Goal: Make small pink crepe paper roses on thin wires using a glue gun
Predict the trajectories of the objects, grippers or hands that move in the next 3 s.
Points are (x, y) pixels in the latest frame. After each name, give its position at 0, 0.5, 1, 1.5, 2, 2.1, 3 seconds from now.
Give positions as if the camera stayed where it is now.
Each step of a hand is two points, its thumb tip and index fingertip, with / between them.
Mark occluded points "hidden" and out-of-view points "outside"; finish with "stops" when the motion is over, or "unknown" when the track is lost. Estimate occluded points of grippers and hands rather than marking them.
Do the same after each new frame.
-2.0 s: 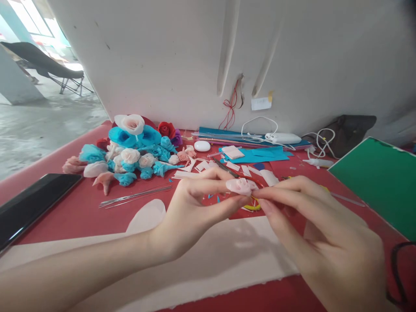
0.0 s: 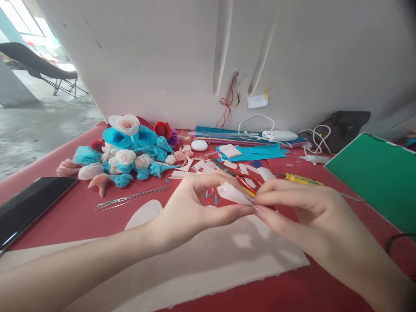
pink paper rosebud on wire: (233, 193) (236, 204) (234, 202) (233, 201) (232, 201) (232, 200) (226, 204)
left hand: (254, 211)/(255, 207) (253, 217)/(254, 210) (242, 209)/(246, 207) (237, 207)/(244, 206) (240, 207)/(242, 207) (237, 205)/(242, 205) (229, 205)/(235, 208)
right hand: (256, 206)/(256, 228) (256, 215)/(258, 231) (253, 210)/(254, 225) (246, 212)/(244, 217) (249, 207)/(245, 218) (249, 206)/(242, 213) unknown

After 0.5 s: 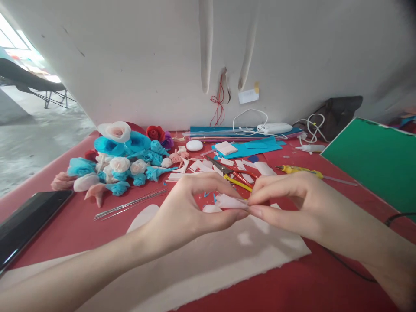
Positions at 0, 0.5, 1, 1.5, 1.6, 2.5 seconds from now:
left hand: (247, 213)/(248, 206) (237, 207)/(241, 203) (233, 205)/(239, 203) (236, 204)/(238, 204) (232, 203)/(238, 203) (226, 203)/(232, 206)
right hand: (250, 211)/(252, 227) (247, 206)/(249, 221) (241, 209)/(240, 213) (244, 203)/(241, 214) (243, 203)/(238, 210) unknown

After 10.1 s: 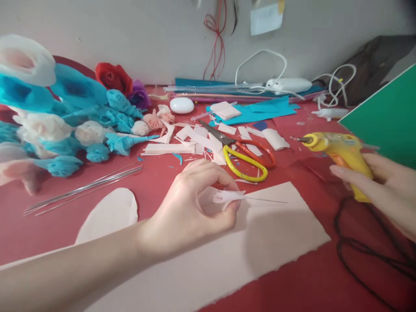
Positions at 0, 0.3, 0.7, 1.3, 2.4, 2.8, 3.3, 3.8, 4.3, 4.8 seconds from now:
pink paper rosebud on wire: (228, 197) (228, 196) (229, 197) (232, 199) (233, 203) stops
yellow glue gun: hidden (340, 154) (352, 161) stops
left hand: (232, 200)/(235, 196) (230, 200)/(235, 197) (233, 203)/(237, 202) (239, 206)/(243, 205) (244, 210)/(247, 206) (246, 210)/(249, 204) (246, 208)/(251, 206) (241, 207)/(247, 189) (241, 206)/(247, 186) (239, 206)/(246, 183)

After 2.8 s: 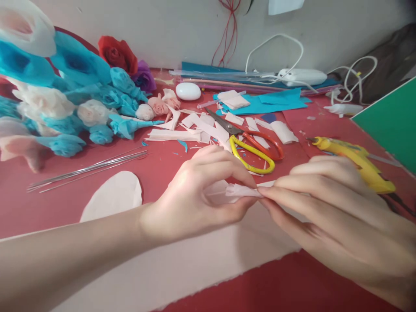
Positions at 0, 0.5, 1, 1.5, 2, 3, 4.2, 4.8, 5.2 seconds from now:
pink paper rosebud on wire: (240, 191) (241, 191) (240, 190) (236, 189) (238, 189) (230, 189) (336, 200) (321, 207) (248, 212)
left hand: (254, 198)/(258, 192) (254, 196)/(260, 193) (249, 195)/(257, 176) (249, 193)/(258, 172) (247, 193)/(256, 171) (241, 192)/(251, 170) (228, 152)/(228, 172) (239, 141)/(223, 149) (199, 125)/(203, 125)
right hand: (270, 194)/(264, 195) (267, 193)/(264, 197) (263, 192)/(261, 194) (266, 187)/(262, 179) (269, 191)/(262, 197) (301, 148)/(300, 163) (307, 186)/(286, 185) (296, 183)/(279, 184) (263, 194)/(247, 190)

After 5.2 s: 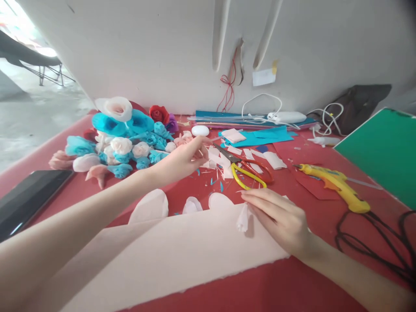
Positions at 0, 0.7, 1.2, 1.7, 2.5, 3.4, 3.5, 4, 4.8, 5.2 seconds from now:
pink paper rosebud on wire: (244, 218) (240, 220) (240, 220) (243, 222) (307, 210) (307, 191) (307, 186) stops
small pink crepe paper petal: (192, 205) (192, 207) (192, 207) (193, 209) (281, 178) (333, 189) (335, 187) (323, 186) (320, 190) (319, 191)
left hand: (211, 159)/(213, 158) (191, 214)/(197, 211) (189, 214)/(199, 209) (191, 214)/(193, 215) (277, 173)/(277, 183) (301, 183)/(343, 179) (299, 188)/(349, 179) (314, 195)/(325, 181) (315, 197)/(356, 192) (319, 197)/(343, 194)
right hand: (255, 206)/(242, 202) (254, 206)/(242, 203) (254, 207)/(241, 203) (254, 208)/(243, 202) (278, 202)/(269, 198) (289, 200)/(287, 212) (291, 201)/(290, 214) (293, 201)/(296, 227) (292, 201)/(295, 228) (287, 204)/(297, 232)

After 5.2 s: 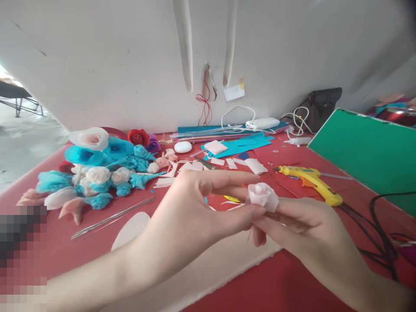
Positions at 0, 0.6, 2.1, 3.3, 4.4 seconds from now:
pink paper rosebud on wire: (261, 196) (276, 191) (278, 206) (273, 215) (268, 261)
small pink crepe paper petal: (270, 202) (281, 201) (281, 215) (277, 223) (267, 266)
left hand: (267, 209)/(285, 204) (257, 198)/(297, 206) (273, 229)/(300, 230) (276, 242)/(285, 241) (261, 260)/(294, 272)
right hand: (250, 217)/(261, 243) (259, 210)/(262, 239) (261, 238)/(261, 274) (262, 251)/(255, 264) (276, 278)/(288, 302)

